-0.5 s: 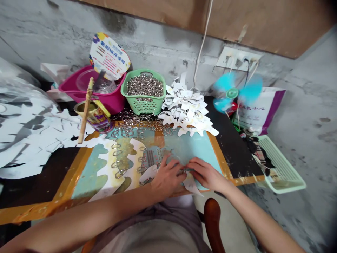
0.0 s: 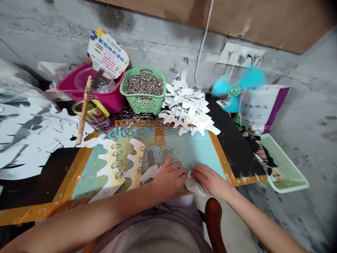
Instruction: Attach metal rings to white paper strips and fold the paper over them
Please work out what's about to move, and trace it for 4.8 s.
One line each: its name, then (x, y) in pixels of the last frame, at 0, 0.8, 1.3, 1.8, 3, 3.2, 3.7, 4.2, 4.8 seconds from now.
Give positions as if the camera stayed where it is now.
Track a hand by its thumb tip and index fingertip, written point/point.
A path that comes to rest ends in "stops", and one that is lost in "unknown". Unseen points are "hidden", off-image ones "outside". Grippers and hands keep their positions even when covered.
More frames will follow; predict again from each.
white notched paper strip with metal rings: (172, 172) (171, 172) (171, 172) (177, 172) (172, 172) (172, 173) (172, 172) (175, 174) (177, 185)
left hand: (184, 175)/(183, 178) (184, 176)/(187, 176) (187, 178)/(189, 176) (184, 170)/(189, 170) (181, 174)/(181, 178) (182, 177)/(181, 181) (179, 188)/(185, 181) (178, 187)/(185, 171) (185, 183)/(179, 189)
right hand: (194, 177)/(190, 176) (195, 178)/(190, 178) (202, 178)/(191, 171) (196, 179)/(191, 166) (190, 177)/(190, 178) (191, 177)/(189, 179) (198, 172)/(195, 172) (193, 172)/(194, 176) (195, 176)/(200, 159)

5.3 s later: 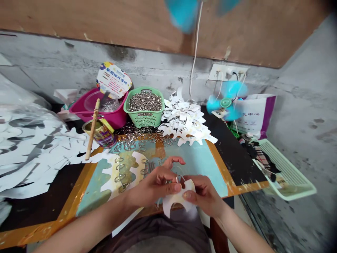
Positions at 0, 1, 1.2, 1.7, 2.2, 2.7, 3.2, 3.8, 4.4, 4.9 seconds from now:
white notched paper strip with metal rings: (176, 195) (177, 180) (177, 178) (185, 182) (183, 185) (184, 186) (186, 188) stops
left hand: (180, 184)/(173, 198) (177, 180)/(176, 170) (157, 168)/(158, 159) (173, 199)/(175, 186) (185, 195)/(187, 190) (179, 188)/(184, 183) (185, 184)/(182, 186) (184, 186)/(186, 182) (184, 182)/(183, 182) (183, 180)/(182, 183)
right hand: (184, 195)/(185, 200) (185, 174)/(184, 177) (189, 173)/(185, 175) (211, 174)/(211, 159) (194, 190)/(188, 175) (193, 187)/(189, 174) (190, 187)/(189, 184) (190, 183)/(188, 183) stops

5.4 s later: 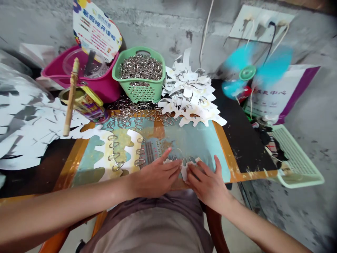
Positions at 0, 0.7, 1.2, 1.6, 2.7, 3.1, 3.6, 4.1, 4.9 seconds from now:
white notched paper strip with metal rings: (184, 169) (183, 168) (186, 168) (184, 169) (197, 155) (213, 145) (221, 143) stops
white notched paper strip with metal rings: (184, 111) (184, 111) (184, 111) (184, 111) (184, 111) (189, 110) (165, 140) (169, 169) (174, 173)
left hand: (175, 181)/(181, 171) (174, 185)/(183, 174) (177, 185)/(183, 172) (172, 185)/(181, 170) (147, 149)/(154, 141) (172, 110)/(172, 104) (144, 143)/(145, 142) (145, 163)/(148, 165) (162, 180)/(172, 171)
right hand: (189, 179)/(187, 175) (186, 182)/(184, 174) (211, 173)/(208, 161) (199, 181)/(187, 167) (201, 160)/(193, 149) (218, 142)/(211, 131) (191, 135)/(184, 135) (190, 171)/(189, 171) (184, 177)/(176, 167)

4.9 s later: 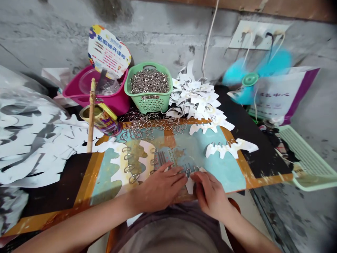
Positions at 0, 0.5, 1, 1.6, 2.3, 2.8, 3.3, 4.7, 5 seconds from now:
white notched paper strip with metal rings: (188, 181) (188, 181) (183, 180) (181, 180) (180, 182) stops
left hand: (180, 189)/(188, 180) (179, 192)/(187, 181) (170, 192)/(174, 187) (172, 194)/(178, 185) (172, 173)/(174, 175) (171, 177)/(172, 181) (168, 189)/(178, 182) (180, 182)/(176, 181) (177, 179)/(176, 182)
right hand: (200, 186)/(193, 176) (199, 188)/(188, 179) (197, 184)/(187, 176) (188, 179)/(176, 173) (191, 185)/(182, 170) (189, 191)/(177, 181) (189, 191)/(177, 181) (184, 177)/(182, 182) (185, 181)/(182, 178)

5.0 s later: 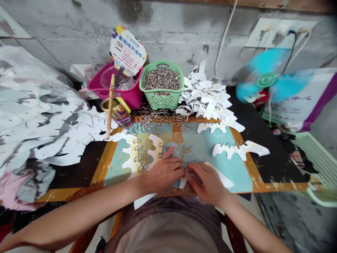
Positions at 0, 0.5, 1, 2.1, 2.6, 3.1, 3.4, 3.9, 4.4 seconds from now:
white notched paper strip with metal rings: (184, 179) (183, 179) (184, 179) (184, 185) (192, 228) (191, 214) (191, 211) (309, 176) hidden
left hand: (183, 173)/(181, 176) (182, 168)/(181, 173) (180, 172)/(180, 176) (171, 185)/(169, 160) (193, 218)/(182, 218) (192, 203)/(184, 210) (192, 204)/(184, 211) (173, 180)/(176, 171) (164, 178)/(168, 173)
right hand: (190, 176)/(187, 172) (188, 176)/(188, 176) (190, 174)/(188, 176) (189, 183)/(194, 183) (204, 234)/(215, 229) (193, 221)/(196, 217) (204, 221)/(197, 214) (281, 150)/(264, 143) (220, 142)/(217, 136)

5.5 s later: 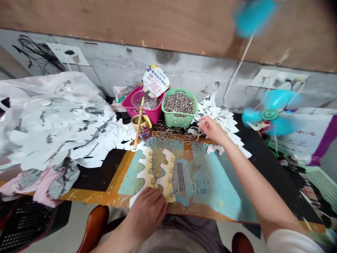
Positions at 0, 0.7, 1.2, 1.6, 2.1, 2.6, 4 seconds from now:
white notched paper strip with yellow glue and rings: (167, 179) (177, 183) (184, 177) (186, 167) (175, 153) (182, 162) (184, 173)
left hand: (164, 201)/(162, 208) (184, 213)/(188, 208) (194, 187)/(189, 189) unknown
right hand: (199, 126)/(199, 123) (191, 199)/(196, 183) (201, 193)/(202, 181) (215, 182)/(207, 167) (199, 159)/(195, 155) (194, 165)/(192, 167) (206, 178)/(200, 179)

